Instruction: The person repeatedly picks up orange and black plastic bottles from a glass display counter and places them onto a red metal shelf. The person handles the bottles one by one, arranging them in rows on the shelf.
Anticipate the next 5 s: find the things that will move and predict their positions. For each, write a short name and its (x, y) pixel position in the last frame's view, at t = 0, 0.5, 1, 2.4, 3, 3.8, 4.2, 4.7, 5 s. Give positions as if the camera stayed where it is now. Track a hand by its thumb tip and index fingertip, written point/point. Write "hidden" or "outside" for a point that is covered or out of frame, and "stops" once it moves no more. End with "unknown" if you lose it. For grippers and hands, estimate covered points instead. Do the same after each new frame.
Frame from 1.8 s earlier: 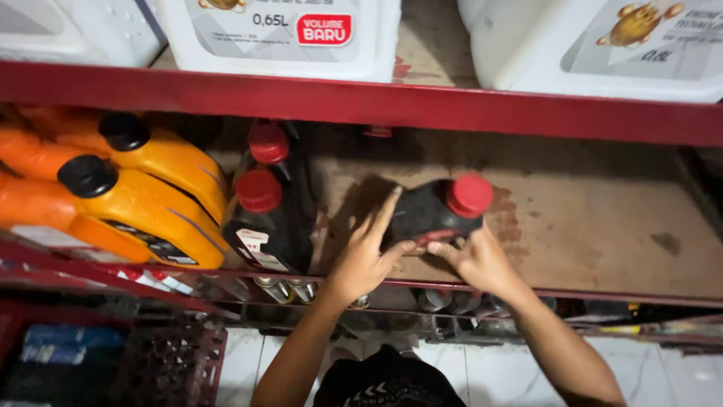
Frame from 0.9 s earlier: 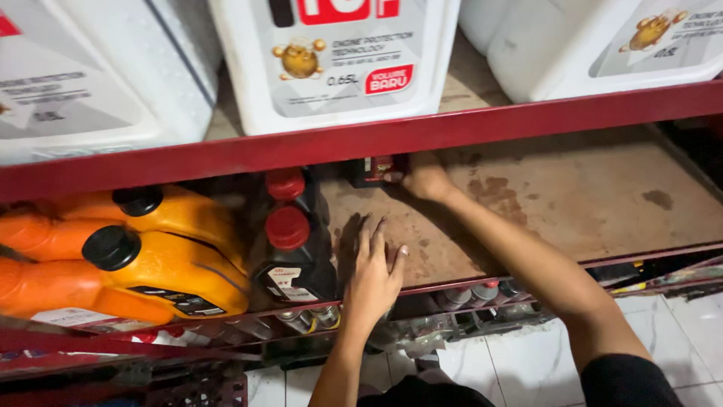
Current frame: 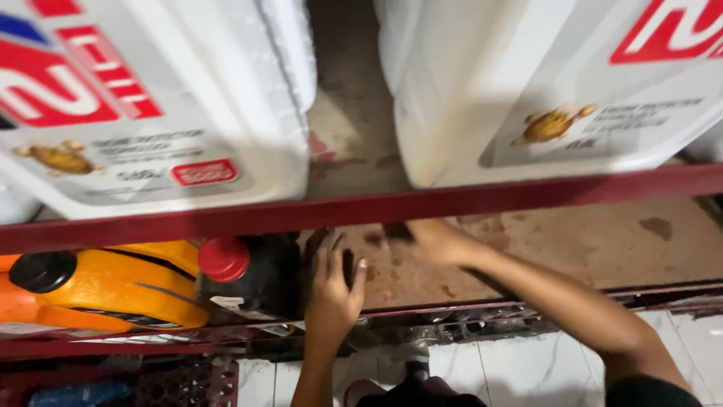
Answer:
black oil bottle with red cap and red label: hidden hidden hidden outside outside outside outside (386, 377) (442, 340)
left hand: (360, 262)/(343, 238) (331, 294)/(337, 293) (370, 391)/(368, 395) outside outside outside outside outside/(330, 366) (402, 397)/(370, 317)
right hand: (385, 242)/(388, 235) (464, 331)/(441, 308) (457, 332)/(429, 308) outside outside outside outside/(338, 381) outside/(383, 396) (421, 380)/(425, 351)

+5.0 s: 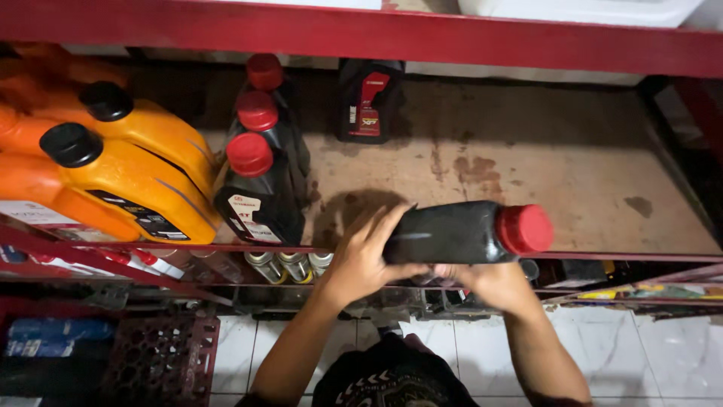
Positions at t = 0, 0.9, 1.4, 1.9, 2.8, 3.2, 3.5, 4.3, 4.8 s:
black oil bottle with red cap and red label: (458, 234) (387, 110) (387, 136) (390, 134) (372, 135) stops
left hand: (424, 267)/(403, 201) (400, 115)/(363, 91) (390, 105)/(369, 94) (400, 121)/(365, 91) (330, 344)/(340, 352) outside outside outside outside
right hand: (436, 268)/(440, 248) (389, 147)/(411, 107) (387, 157)/(405, 123) (390, 155)/(409, 123) (395, 359)/(362, 338) outside outside outside outside

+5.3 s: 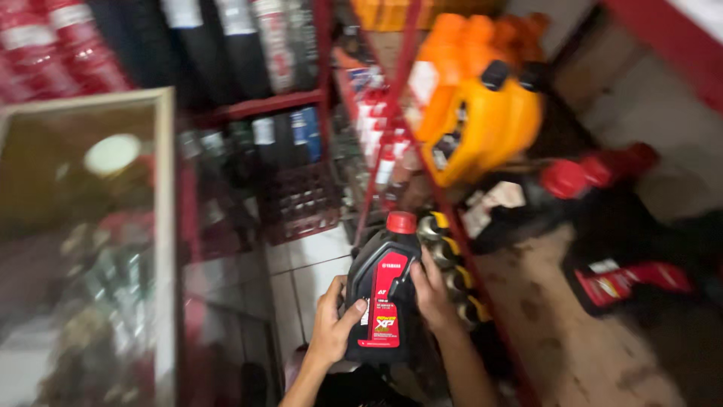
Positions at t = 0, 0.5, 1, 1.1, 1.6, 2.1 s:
black oil bottle with red cap and red label: (384, 294) (524, 337) (660, 361) (656, 347) (666, 303) (668, 305)
left hand: (366, 300)/(361, 284) (463, 338)/(469, 286) (568, 331)/(594, 291) (572, 326)/(598, 286) (579, 304)/(595, 250) (584, 306)/(603, 249)
right hand: (409, 263)/(409, 241) (471, 369)/(511, 336) (569, 366)/(615, 367) (574, 358)/(636, 360) (591, 318)/(646, 336) (588, 329)/(649, 342)

